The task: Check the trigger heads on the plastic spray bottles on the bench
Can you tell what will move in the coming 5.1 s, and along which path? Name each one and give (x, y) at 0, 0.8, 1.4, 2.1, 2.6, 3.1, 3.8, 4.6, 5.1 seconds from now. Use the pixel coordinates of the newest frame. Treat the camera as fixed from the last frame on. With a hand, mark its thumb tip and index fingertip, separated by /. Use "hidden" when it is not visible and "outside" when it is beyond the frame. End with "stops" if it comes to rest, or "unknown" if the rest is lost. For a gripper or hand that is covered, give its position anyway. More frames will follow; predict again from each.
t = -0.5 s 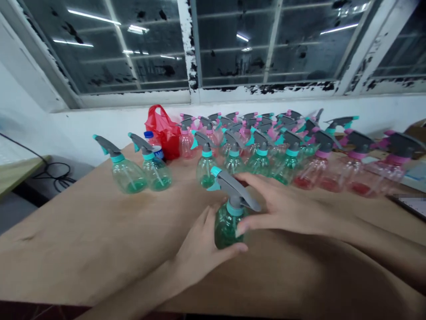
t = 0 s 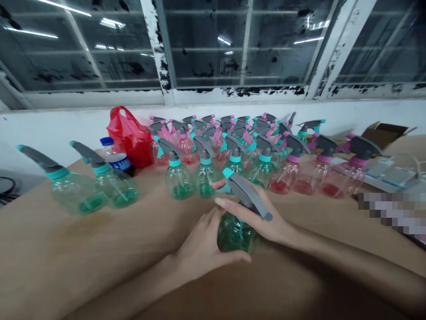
green spray bottle with grey trigger head: (239, 221) (239, 204) (241, 205) (240, 203) stops
left hand: (253, 261)/(237, 204) (218, 247)/(217, 210) unknown
right hand: (219, 205)/(215, 191) (228, 190)/(218, 176) (228, 190)/(229, 193) (227, 189)/(220, 181) (226, 191)/(219, 177) (227, 192)/(220, 176) (229, 188)/(229, 189) (228, 188)/(224, 183) (228, 188)/(224, 183)

